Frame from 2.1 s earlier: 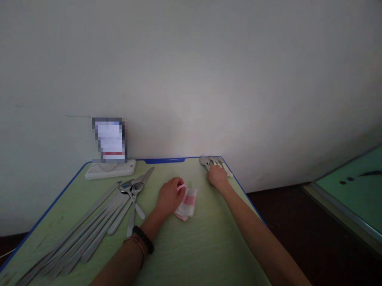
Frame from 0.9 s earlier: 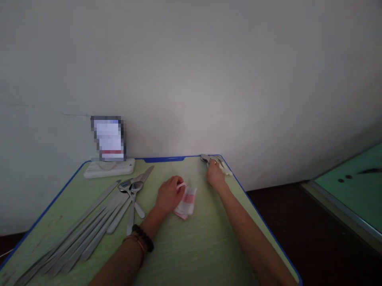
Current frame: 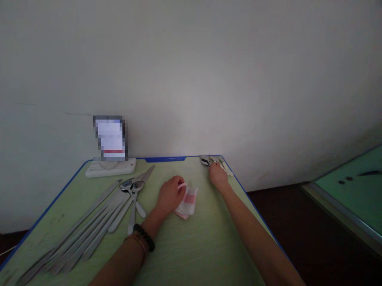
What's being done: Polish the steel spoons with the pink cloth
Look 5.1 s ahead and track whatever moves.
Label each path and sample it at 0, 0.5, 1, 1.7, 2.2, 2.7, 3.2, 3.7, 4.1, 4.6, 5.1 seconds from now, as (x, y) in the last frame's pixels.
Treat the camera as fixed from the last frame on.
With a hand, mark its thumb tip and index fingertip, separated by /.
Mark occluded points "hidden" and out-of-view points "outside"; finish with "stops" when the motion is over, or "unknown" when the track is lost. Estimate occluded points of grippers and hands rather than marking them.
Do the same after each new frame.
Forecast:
pink and white striped cloth: (187, 202) (187, 202) (187, 202) (187, 201) (187, 202) (186, 202) (187, 202) (185, 201) (171, 190) (163, 186) (166, 183)
left hand: (182, 186)/(183, 184) (183, 186)/(183, 184) (182, 186)/(183, 185) (183, 186)/(183, 184) (183, 186)/(183, 185) (183, 186)/(184, 185) (183, 186)/(184, 184) (180, 184)/(182, 183) (148, 182)/(144, 185) (138, 197)/(133, 198) (138, 193)/(132, 197)
right hand: (212, 166)/(212, 166) (214, 169)/(213, 169) (214, 169)/(214, 171) (216, 167)/(214, 168) (214, 167)/(215, 168) (215, 167)/(215, 168) (211, 171)/(210, 169) (196, 175)/(191, 176) (180, 180)/(181, 176) (164, 197)/(166, 185) (178, 177)/(176, 178)

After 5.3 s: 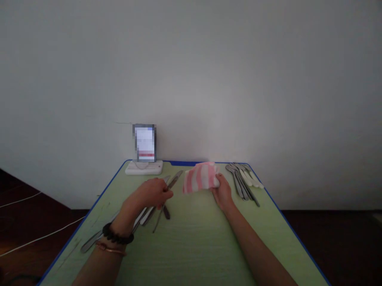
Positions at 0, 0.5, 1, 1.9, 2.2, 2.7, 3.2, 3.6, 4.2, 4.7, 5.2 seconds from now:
pink and white striped cloth: (201, 178) (213, 177) (209, 183) (208, 182) (209, 181) (208, 181) (206, 178) (206, 176) (205, 178) (206, 177) (207, 175)
shiny steel spoon: (162, 207) (191, 190) (193, 187) (196, 183) (194, 183) (193, 184) (194, 184) (194, 184) (196, 182) stops
left hand: (169, 192)/(163, 202) (195, 186)/(196, 195) (197, 187)/(197, 199) (197, 190)/(197, 200) (197, 191)/(196, 203) (196, 191)/(198, 199) stops
right hand: (215, 174)/(215, 175) (219, 173)/(216, 172) (211, 175)/(207, 178) (213, 174)/(209, 176) (211, 173)/(205, 174) (208, 176)/(204, 175) (214, 171)/(204, 174) (206, 174)/(202, 173) (216, 168)/(204, 170) (213, 170)/(204, 171) (204, 177)/(204, 174)

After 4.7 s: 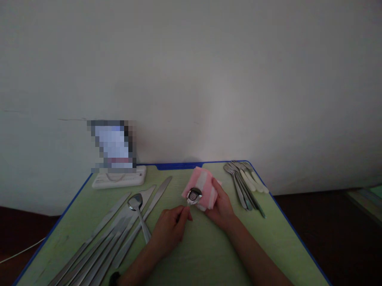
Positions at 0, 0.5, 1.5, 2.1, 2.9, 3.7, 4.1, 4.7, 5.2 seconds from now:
pink and white striped cloth: (201, 188) (203, 186) (210, 181) (203, 185) (206, 182) (208, 182) (203, 186) stops
shiny steel spoon: (186, 210) (188, 209) (191, 205) (190, 205) (188, 199) (188, 200) (188, 204) (189, 207) (189, 200)
left hand: (189, 206)/(191, 220) (191, 210)/(193, 221) (189, 208)/(193, 218) (188, 208)/(192, 217) (186, 205)/(191, 208) (187, 205)/(192, 209) (188, 208)/(193, 212) (189, 211)/(194, 215) (187, 206)/(191, 214)
right hand: (209, 179)/(198, 179) (198, 190)/(198, 184) (204, 183)/(207, 179) (201, 187)/(202, 183) (217, 176)/(208, 173) (211, 178)/(207, 174) (205, 182)/(202, 178) (205, 182)/(201, 184) (225, 175)/(205, 173)

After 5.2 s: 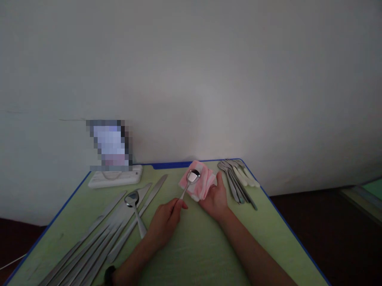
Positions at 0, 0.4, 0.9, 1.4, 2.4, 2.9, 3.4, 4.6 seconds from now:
left hand: (182, 199)/(186, 208) (184, 200)/(187, 209) (185, 202)/(184, 214) (185, 202)/(187, 211) (182, 204)/(187, 204) (183, 204)/(185, 196) (184, 209)/(188, 191) (186, 212)/(188, 189)
right hand: (217, 169)/(198, 168) (205, 172)/(196, 172) (207, 171)/(195, 174) (212, 170)/(202, 171) (207, 171)/(198, 172) (209, 171)/(201, 170) (194, 182)/(196, 176) (190, 188)/(192, 180)

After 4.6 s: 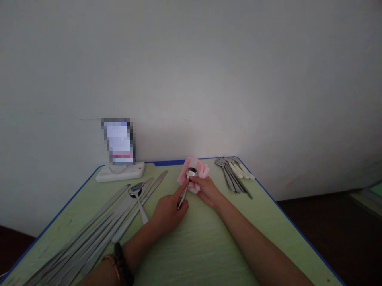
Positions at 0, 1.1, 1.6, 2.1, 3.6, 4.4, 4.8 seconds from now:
right hand: (189, 177)/(190, 171) (190, 174)/(191, 171) (189, 174)/(190, 171) (189, 174)/(190, 171) (190, 174)/(191, 170) (206, 161)/(195, 164) (195, 168)/(189, 168)

